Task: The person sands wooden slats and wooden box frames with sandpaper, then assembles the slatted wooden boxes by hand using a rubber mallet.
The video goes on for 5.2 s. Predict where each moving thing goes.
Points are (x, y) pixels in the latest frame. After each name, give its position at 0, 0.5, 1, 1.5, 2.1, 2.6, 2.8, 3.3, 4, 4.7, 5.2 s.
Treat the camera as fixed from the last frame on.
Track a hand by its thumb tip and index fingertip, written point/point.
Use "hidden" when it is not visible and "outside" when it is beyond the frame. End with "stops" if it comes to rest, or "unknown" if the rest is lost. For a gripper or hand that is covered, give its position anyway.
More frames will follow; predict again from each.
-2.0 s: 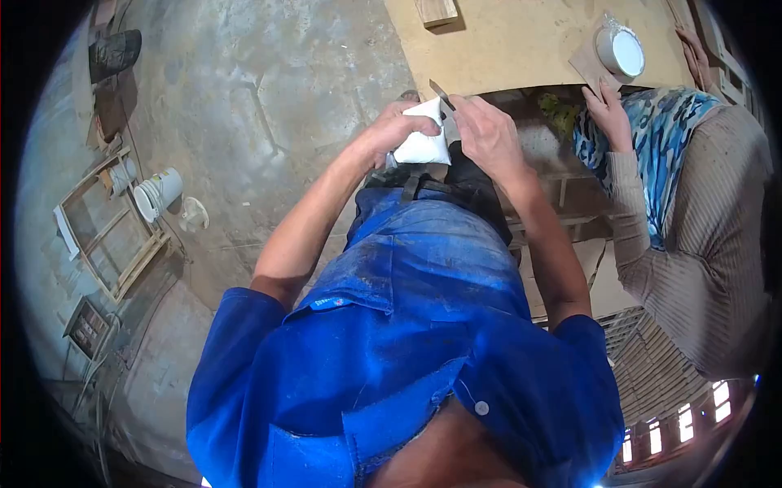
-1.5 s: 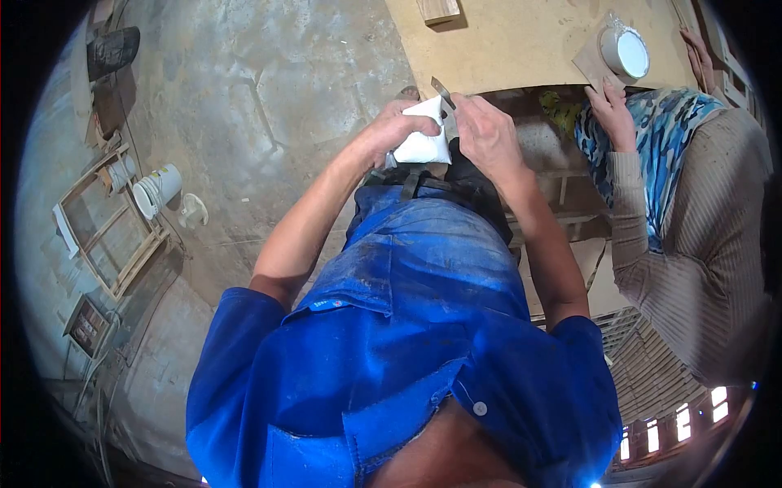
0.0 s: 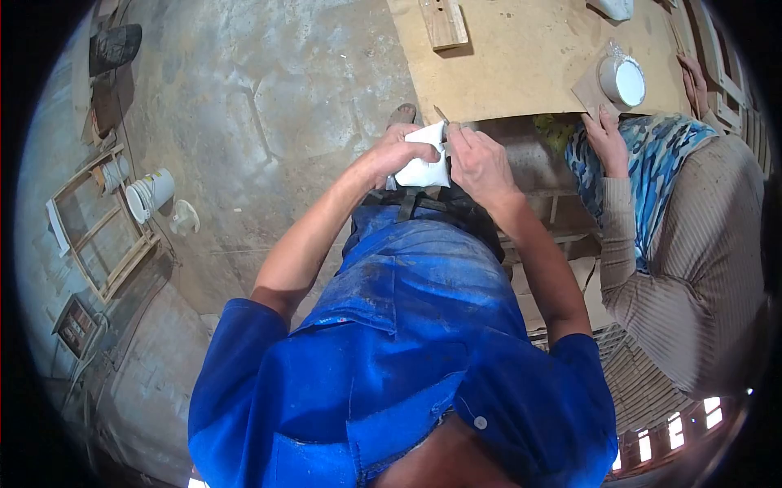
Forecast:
white plastic glue bag: (425, 156) (422, 158) (414, 155) (410, 149) (406, 152) (383, 166) (369, 176) (376, 190) (373, 188) stops
small metal knife blade: (442, 117) (443, 117) (445, 120) (433, 111) (430, 116) (403, 132) (387, 145) (394, 161) (392, 160) (387, 155) (383, 153)
left hand: (436, 155)/(437, 150) (430, 158)/(436, 150) (423, 157)/(434, 145) (422, 149)/(432, 136) (422, 147)/(426, 143) (396, 160)/(399, 157) (380, 170)/(385, 167) (386, 188)/(392, 181) (383, 186)/(387, 180) (380, 181)/(385, 177) (377, 183)/(382, 179)
right hand: (455, 147)/(452, 131) (452, 144)/(452, 137) (459, 141)/(455, 127) (447, 133)/(444, 117) (442, 136)/(440, 122) (416, 152)/(414, 138) (400, 162)/(397, 149) (406, 178)/(403, 166) (405, 177)/(402, 164) (399, 176)/(395, 167) (394, 175)/(391, 168)

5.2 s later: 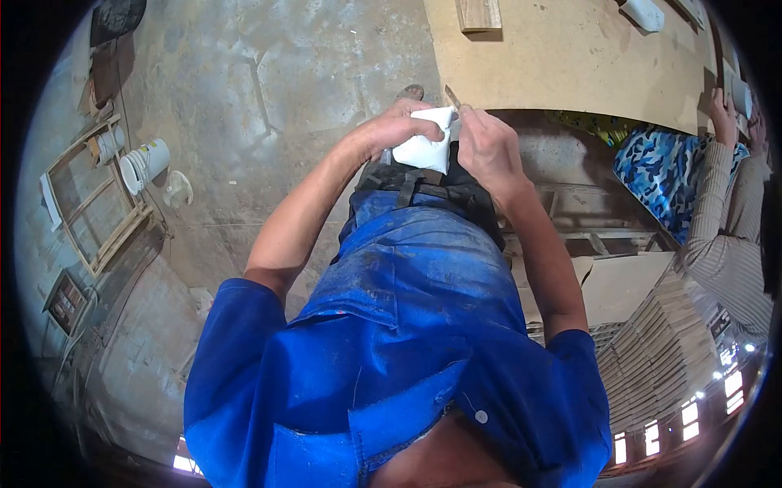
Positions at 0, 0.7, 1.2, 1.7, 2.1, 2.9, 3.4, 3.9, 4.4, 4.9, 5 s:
white plastic glue bag: (426, 140) (376, 132) (380, 111) (541, 220) (592, 287) (596, 268) (612, 306) (619, 359) (659, 283) hidden hidden
small metal knife blade: (453, 99) (504, 112) (523, 270) (521, 327) (540, 359) hidden hidden hidden hidden hidden hidden
left hand: (440, 136)/(443, 133) (386, 174)/(422, 106) (374, 118)/(421, 68) (542, 236)/(575, 190) (595, 303)/(608, 262) (601, 284)/(603, 242) (609, 317)/(621, 292) (610, 378)/(630, 365) (378, 127)/(331, 36) (139, 22)/(141, 13) outside
right hand: (463, 129)/(462, 118) (505, 134)/(506, 116) (561, 237)/(566, 228) (520, 328)/(521, 325) (535, 358)/(536, 359) (549, 377)/(549, 378) (589, 351)/(595, 334) (605, 363)/(623, 333) (676, 324)/(687, 197) unknown

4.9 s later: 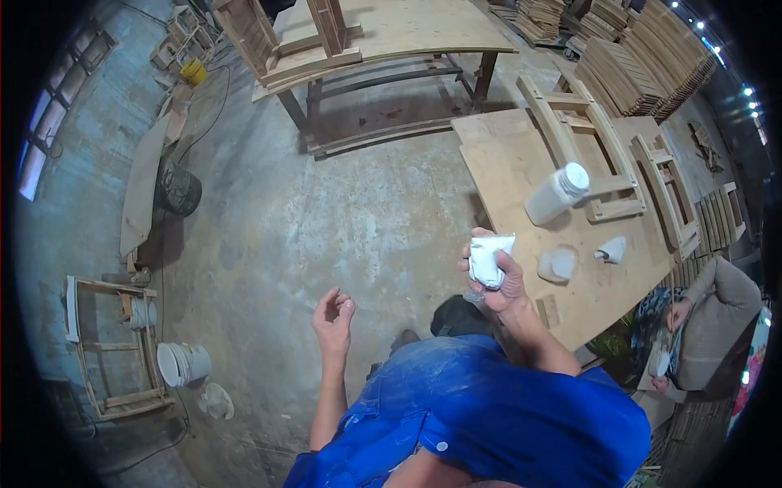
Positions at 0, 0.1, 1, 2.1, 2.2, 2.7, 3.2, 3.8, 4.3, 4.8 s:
white plastic glue bag: (489, 260) (462, 232) (449, 22) outside outside outside outside outside outside outside
left hand: (351, 302)/(338, 288) (342, 268)/(332, 255) (385, 49)/(385, 49) outside outside (476, 14)/(463, 9) (477, 15)/(462, 8) (472, 14)/(456, 7) outside outside
right hand: (500, 253)/(475, 235) (473, 222)/(454, 214) (454, 18)/(448, 20) outside outside outside outside outside outside outside

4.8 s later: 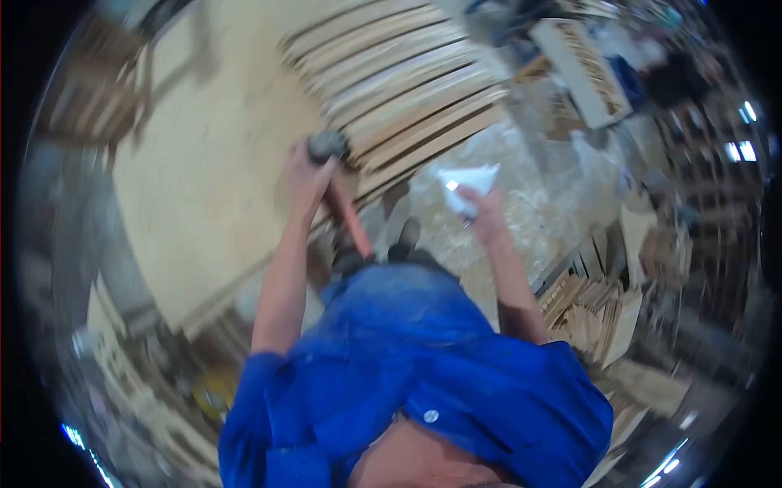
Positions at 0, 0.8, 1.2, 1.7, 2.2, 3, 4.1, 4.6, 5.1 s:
white plastic glue bag: (467, 189) (392, 168) (408, 153) (480, 119) (499, 103) (447, 123) (381, 140) (491, 90) (410, 120)
rubber mallet with red handle: (340, 189) (289, 182) stops
left hand: (331, 159)/(308, 139) (270, 192)/(238, 188) (275, 190)/(242, 186) stops
right hand: (456, 191)/(461, 176) (379, 172)/(388, 159) (399, 158)/(405, 148) (470, 118)/(475, 108) (487, 105)/(493, 98) (438, 124)/(442, 115) (375, 144)/(380, 131) (483, 89)/(487, 83) (403, 122)/(410, 110)

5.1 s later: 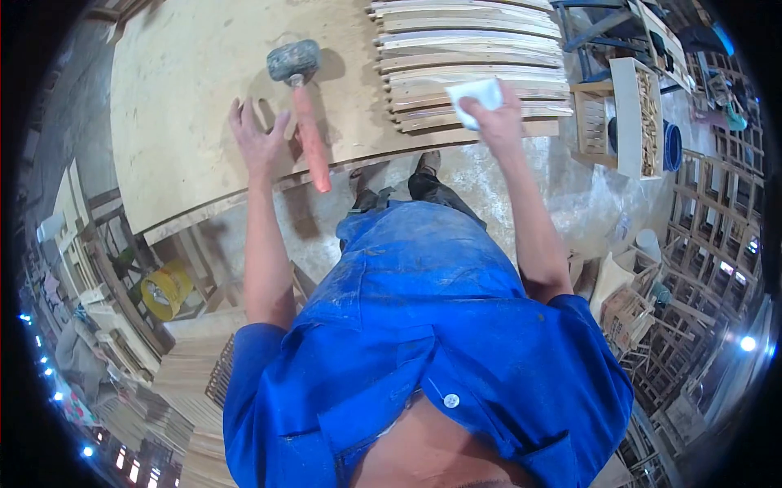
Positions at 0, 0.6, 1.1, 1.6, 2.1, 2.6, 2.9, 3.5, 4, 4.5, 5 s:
white plastic glue bag: (474, 101) (529, 97) (570, 96) (439, 77) (564, 83) (463, 73) (444, 68) (577, 81) (423, 62) (567, 67) (451, 49)
right hand: (466, 101)/(477, 89) (519, 92)/(526, 85) (558, 89)/(564, 84) (430, 81)/(439, 65) (556, 82)/(563, 76) (455, 76)/(464, 64) (434, 71)/(445, 57) (566, 76)/(574, 73) (414, 65)/(424, 53) (557, 62)/(564, 58) (443, 51)/(449, 40)

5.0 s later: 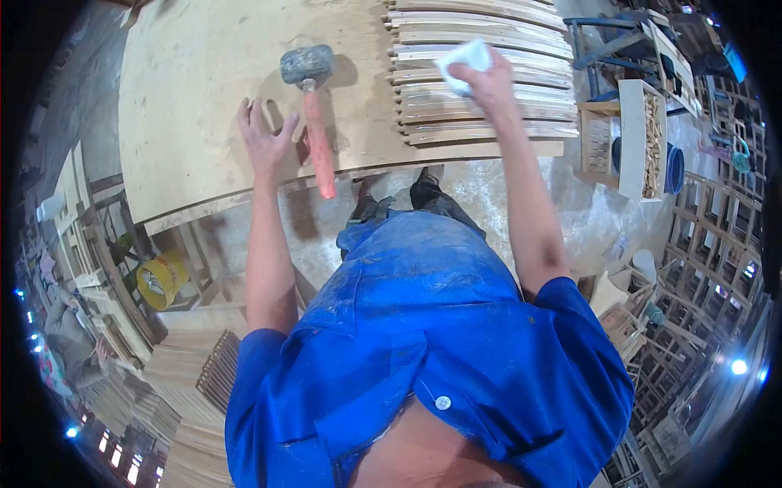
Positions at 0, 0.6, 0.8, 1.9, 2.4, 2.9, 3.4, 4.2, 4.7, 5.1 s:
white plastic glue bag: (464, 66) (547, 74) (587, 82) (541, 62) (551, 60) (470, 43) (585, 67) (501, 40) (590, 61) (445, 24)
left hand: (294, 115)/(260, 97) (290, 115)/(258, 98) (288, 114)/(254, 100) (276, 108)/(242, 99) (270, 75)/(249, 77) stops
right hand: (457, 68)/(463, 56) (537, 70)/(544, 63) (576, 77)/(582, 73) (534, 60)/(539, 53) (540, 57)/(544, 51) (464, 42)/(471, 34) (575, 63)/(581, 60) (492, 36)/(499, 30) (579, 55)/(585, 52) (440, 24)/(448, 16)

